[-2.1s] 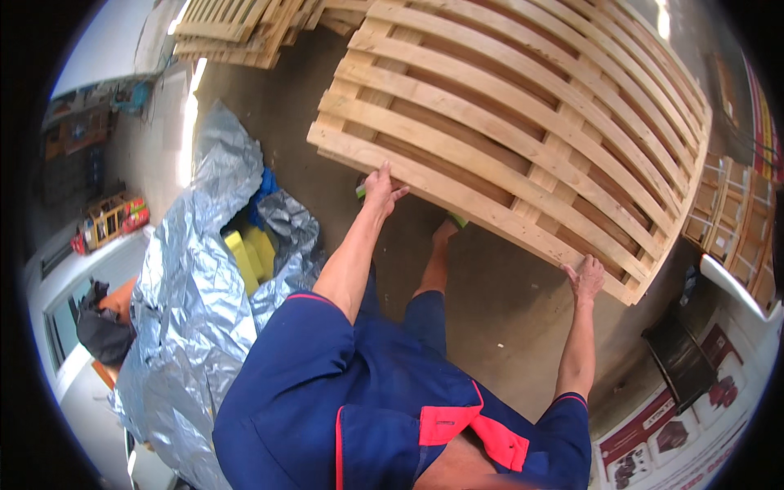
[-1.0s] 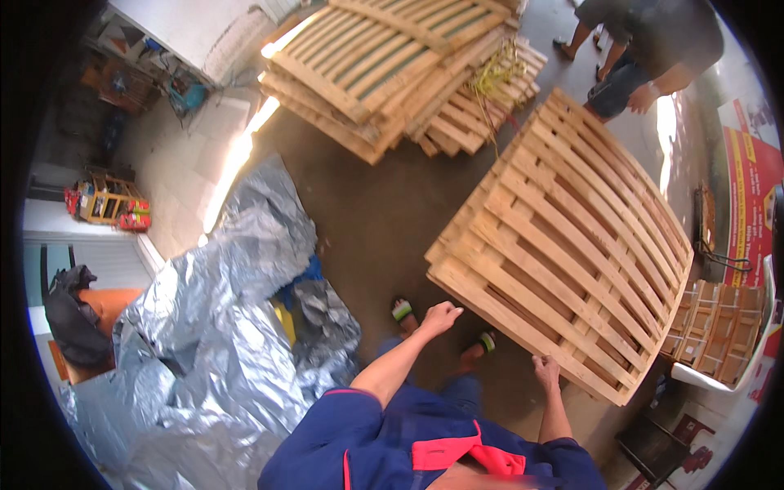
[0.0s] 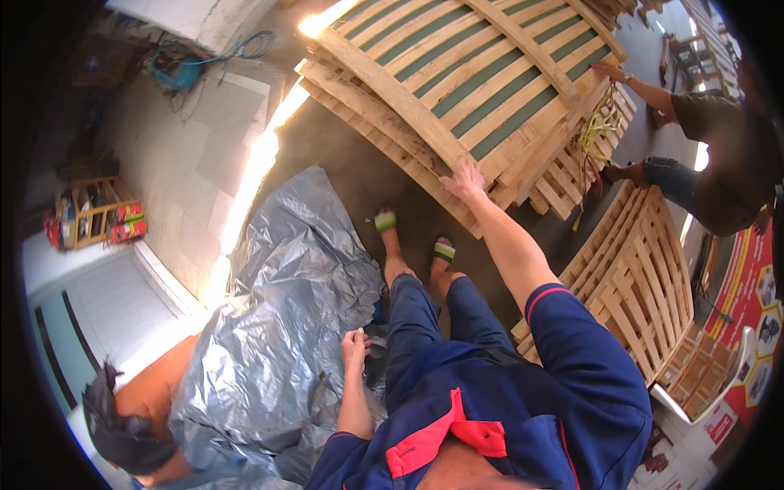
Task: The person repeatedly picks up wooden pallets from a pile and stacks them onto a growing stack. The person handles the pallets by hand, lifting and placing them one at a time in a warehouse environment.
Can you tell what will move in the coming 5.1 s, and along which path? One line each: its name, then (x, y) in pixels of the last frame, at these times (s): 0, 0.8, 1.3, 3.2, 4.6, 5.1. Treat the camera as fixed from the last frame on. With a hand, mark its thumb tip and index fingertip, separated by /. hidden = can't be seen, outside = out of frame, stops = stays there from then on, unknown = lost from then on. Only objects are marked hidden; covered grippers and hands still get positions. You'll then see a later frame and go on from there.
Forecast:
wooden pallet with green backing: (490, 61) (503, 27) (595, 49) (683, 140) (725, 279) (704, 333)
left hand: (359, 331)/(362, 333) (324, 163)/(330, 175) (360, 113)/(376, 129) (465, 228)/(488, 249) (535, 290)/(533, 290) (569, 356)/(565, 353)
right hand: (443, 182)/(461, 166) (442, 218)/(457, 200) (479, 257)/(493, 232) (445, 233)/(457, 227) (600, 348)/(600, 337) (617, 360)/(624, 356)

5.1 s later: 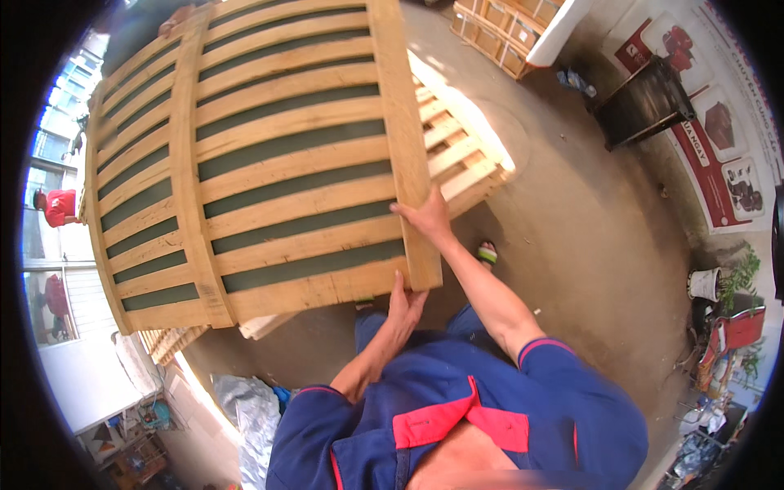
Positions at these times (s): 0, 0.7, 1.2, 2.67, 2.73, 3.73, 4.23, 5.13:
wooden pallet with green backing: (220, 159) (305, 204) (352, 183) (319, 169) stops
light wooden slatted pallet: (172, 341) (172, 341) (172, 341) (172, 341) (172, 341) (172, 341) (206, 255) (184, 243)
left hand: (396, 273)/(408, 268) (478, 225)/(474, 231) (476, 382)/(480, 387) (376, 437)/(384, 433) (373, 436)/(380, 432) (335, 458)/(344, 458) (316, 466)/(325, 467) (190, 360)/(207, 360)
right hand: (398, 211)/(426, 183) (462, 194)/(472, 156) (512, 163)/(519, 132) (326, 283)/(330, 274) (306, 290)/(311, 281) (222, 310)/(232, 301) (227, 306)/(238, 297) (209, 286)/(217, 277)

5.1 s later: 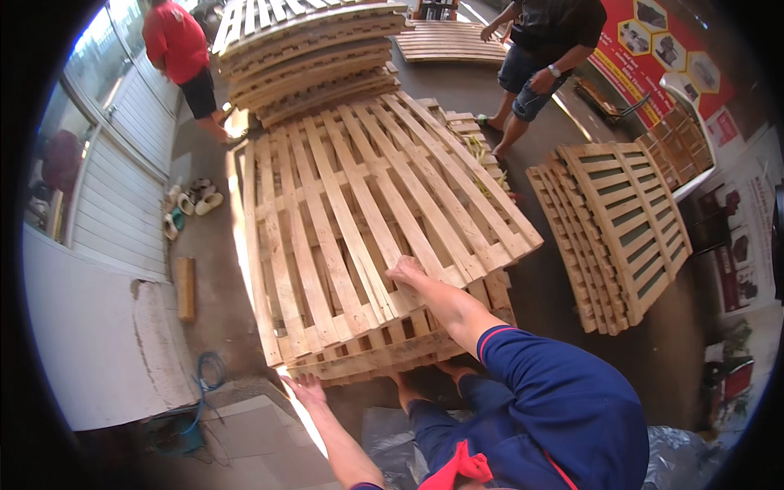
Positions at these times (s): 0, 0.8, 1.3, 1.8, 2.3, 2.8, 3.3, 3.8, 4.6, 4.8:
light wooden slatted pallet: (368, 196) (360, 193) (393, 175) (495, 155) (517, 104) (522, 115) (603, 134) (599, 142) (602, 163) (614, 179)
left hand: (281, 376)/(296, 378) (276, 357)/(288, 352) (323, 321)/(331, 318) (378, 274)/(383, 272) (392, 222)/(406, 217) (419, 233)/(430, 229) (543, 276)/(544, 281) (492, 206)/(498, 207) (566, 227)/(566, 227) (580, 251)/(580, 250)
right hand: (393, 272)/(402, 265) (401, 281)/(418, 270) (461, 233)/(477, 225) (495, 292)/(497, 290) (438, 201)/(440, 210) (454, 213)/(447, 215) (562, 232)/(554, 234) (644, 245)/(637, 244) (651, 231)/(649, 237) (656, 252)/(657, 261)

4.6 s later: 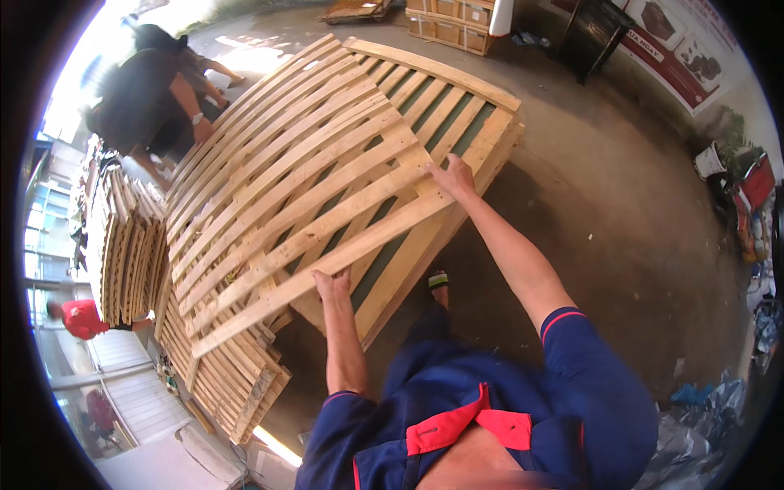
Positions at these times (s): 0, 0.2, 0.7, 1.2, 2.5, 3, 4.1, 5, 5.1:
light wooden slatted pallet: (282, 184) (300, 188) (325, 184) (352, 195) (370, 213) (368, 198) stops
left hand: (304, 269)/(319, 254) (337, 272)/(352, 258) (402, 254)/(409, 244) (430, 269)/(436, 261) (482, 235)/(495, 241) (465, 282)/(471, 290) (523, 374)/(528, 372) (503, 404)/(511, 400) (499, 409)/(507, 404)
right hand: (425, 161)/(446, 156) (470, 167)/(493, 165) (469, 174)/(470, 188) (483, 187)/(488, 201) (513, 171)/(516, 184) (531, 164)/(540, 163) (484, 203)/(493, 198) (423, 261)/(428, 250) (409, 268)/(415, 258)

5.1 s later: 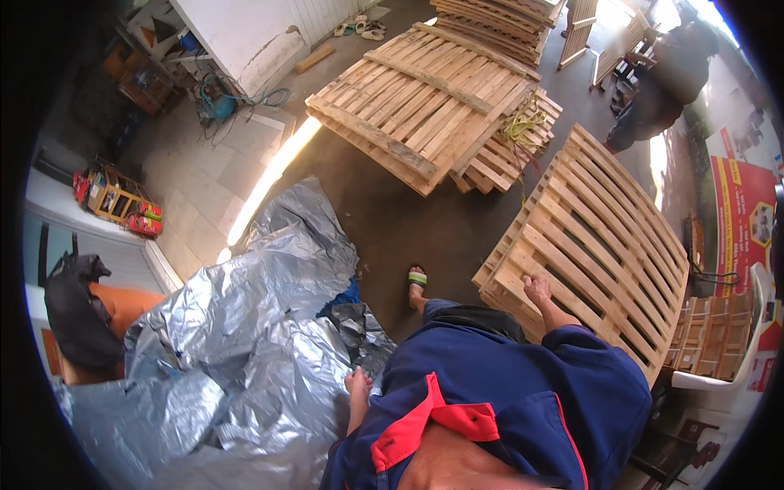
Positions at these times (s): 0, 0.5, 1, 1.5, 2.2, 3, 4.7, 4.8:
stained wooden pallet with three crossboards: (423, 92) (423, 92) (423, 92) (423, 92) (422, 81) (442, 118) (450, 74) (453, 74)
left hand: (356, 365)/(359, 373) (323, 275)/(324, 283) (320, 217)/(319, 224) (317, 187)/(314, 194) (307, 167)/(303, 173) (332, 139)/(319, 161) (356, 123)/(351, 129) (351, 111)/(347, 114)
right hand: (523, 278)/(528, 283) (449, 198)/(458, 201) (490, 276)/(493, 285) (464, 205)/(468, 214) (437, 185)/(444, 194) (375, 216)/(389, 221) (423, 155)/(419, 168) (425, 154)/(422, 167)

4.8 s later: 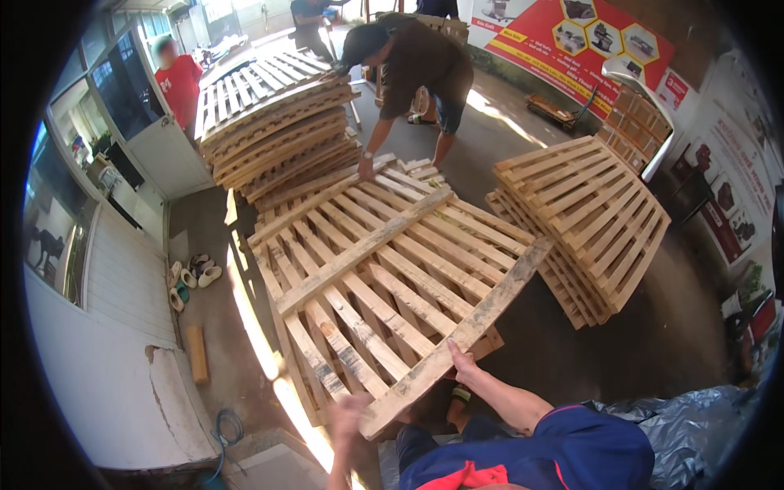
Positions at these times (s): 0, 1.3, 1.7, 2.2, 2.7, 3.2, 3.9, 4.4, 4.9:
stained wooden pallet with three crossboards: (374, 257) (453, 180) (494, 179) (527, 173) (586, 202) (614, 203) (590, 228) (592, 233) (594, 236)
left hand: (364, 397)/(362, 402) (410, 304)/(416, 302) (491, 292)/(492, 296) (567, 271)/(561, 273) (629, 277)/(625, 279) (650, 264)/(648, 265) (605, 315)/(596, 324) (600, 300)/(592, 305) (613, 304)/(606, 309)
right hand: (448, 340)/(449, 347) (535, 242)/(533, 251) (586, 231)/(584, 240) (628, 270)/(610, 275) (660, 268)/(647, 274) (669, 241)/(661, 248) (656, 244)/(651, 251) stops

